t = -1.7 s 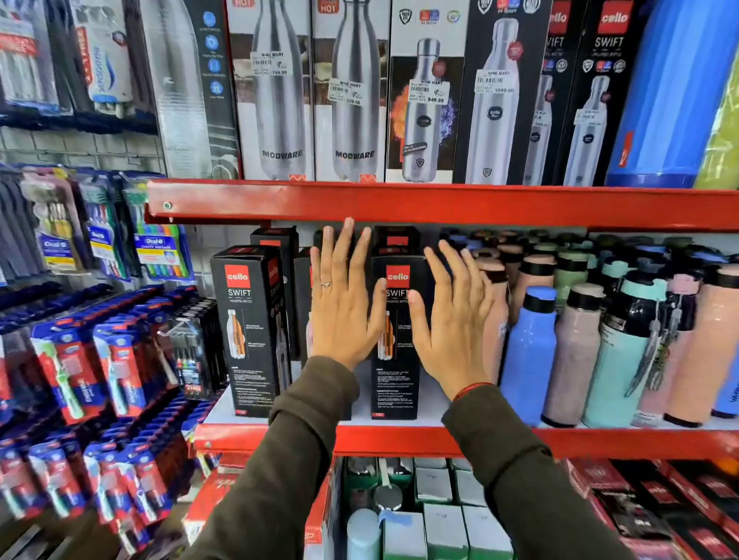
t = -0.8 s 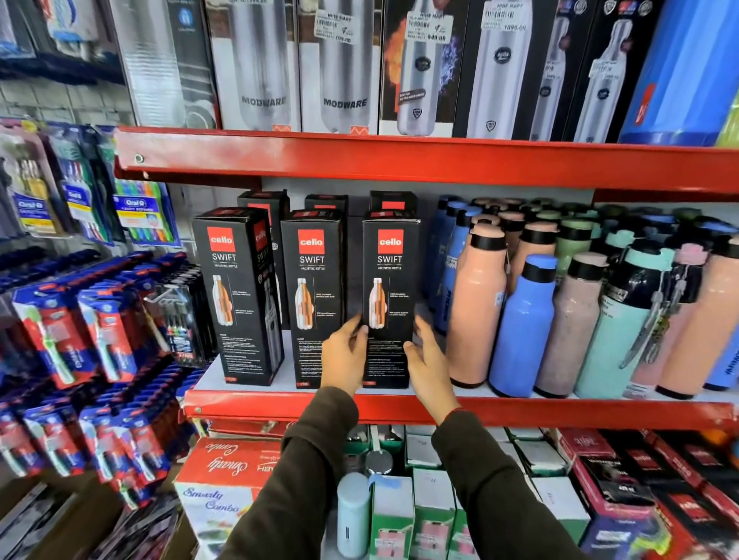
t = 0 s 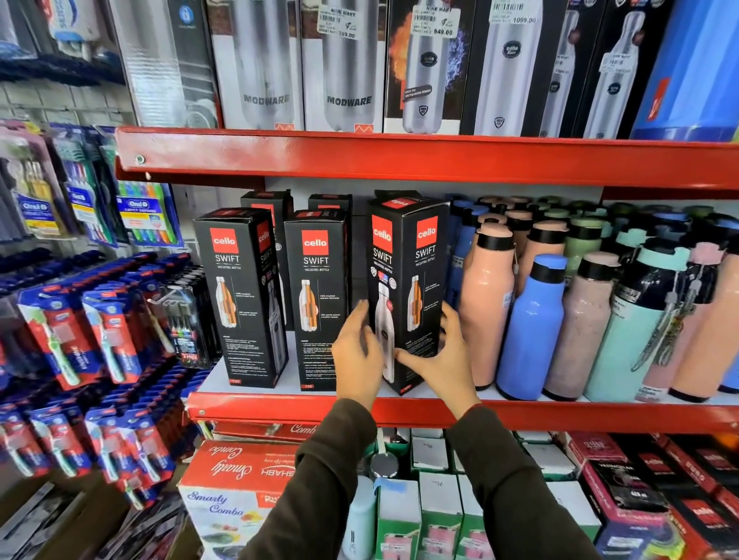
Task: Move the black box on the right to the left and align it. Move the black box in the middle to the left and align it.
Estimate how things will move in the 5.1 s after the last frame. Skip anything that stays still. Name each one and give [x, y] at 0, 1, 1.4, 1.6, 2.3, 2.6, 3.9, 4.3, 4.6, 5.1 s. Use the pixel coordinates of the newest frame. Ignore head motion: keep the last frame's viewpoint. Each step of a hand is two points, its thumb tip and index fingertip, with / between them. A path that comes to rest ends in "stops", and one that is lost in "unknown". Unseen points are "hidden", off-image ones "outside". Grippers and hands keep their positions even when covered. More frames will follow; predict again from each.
left hand: [366, 329]/[367, 304] [378, 338]/[371, 319] [381, 338]/[373, 321] [381, 340]/[373, 321] [306, 333]/[292, 304] [300, 340]/[296, 326] [295, 340]/[292, 326] [300, 346]/[296, 334] [302, 350]/[296, 337] [292, 353]/[286, 338]
right hand: [393, 354]/[431, 303] [413, 346]/[423, 301] [417, 346]/[425, 301] [417, 350]/[426, 308] [351, 342]/[357, 313] [337, 349]/[349, 323] [318, 349]/[353, 300] [335, 354]/[349, 308] [333, 352]/[345, 309] [332, 352]/[342, 326]

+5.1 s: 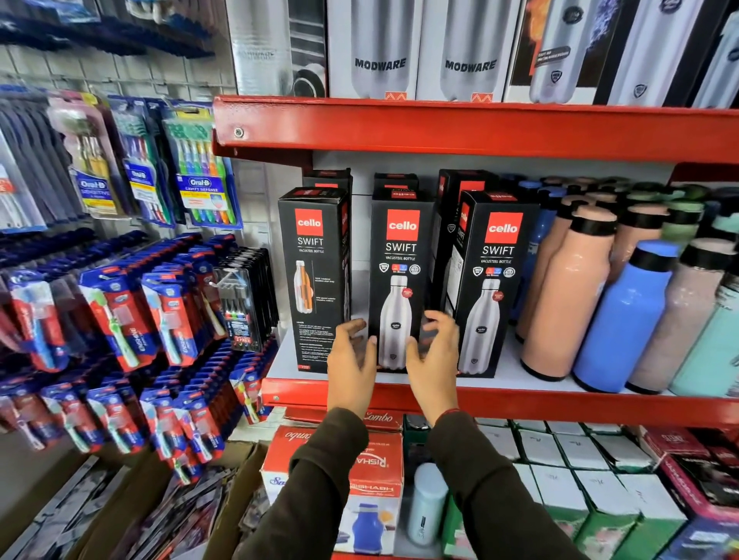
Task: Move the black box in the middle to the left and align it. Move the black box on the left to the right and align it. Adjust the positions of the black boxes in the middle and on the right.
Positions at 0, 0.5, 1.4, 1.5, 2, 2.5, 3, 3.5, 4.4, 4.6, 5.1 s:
black Cello Swift bottle box: [315, 279] [315, 279] [322, 272] [320, 273] [303, 270] [317, 276] [315, 280] [310, 284] stops
left hand: [372, 340]/[365, 325] [298, 329]/[288, 306] [276, 321]/[289, 310] [283, 321]/[284, 301] [285, 320]/[280, 302] [289, 321]/[289, 311] [288, 325]/[286, 317] [280, 336]/[281, 329] [371, 331]/[367, 318] [371, 330]/[368, 320] [369, 344]/[361, 333]
right hand: [413, 340]/[424, 313] [338, 338]/[347, 306] [293, 346]/[340, 298] [294, 346]/[342, 296] [321, 339]/[341, 289] [334, 342]/[345, 298] [332, 333]/[339, 312] [332, 344]/[338, 321] [412, 330]/[421, 317] [414, 331]/[419, 317] [414, 346]/[418, 331]

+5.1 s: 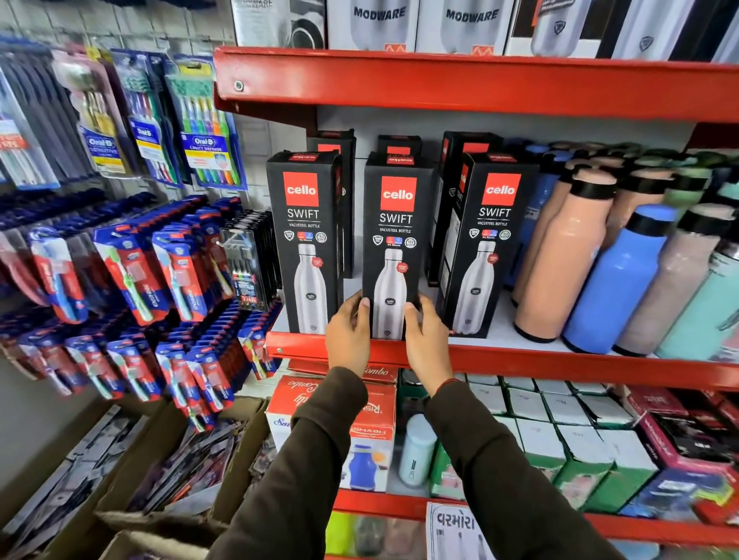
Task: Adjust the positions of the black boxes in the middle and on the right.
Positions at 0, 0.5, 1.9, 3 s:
black Cello Swift bottle box: [484, 246] [484, 246] [480, 255] [501, 262]
left hand: [366, 301]/[359, 292] [410, 304]/[411, 280] [457, 303]/[447, 296] [465, 295]/[451, 271]
right hand: [409, 304]/[414, 290] [481, 300]/[491, 283] [498, 311]/[497, 295] [576, 286]/[579, 262]

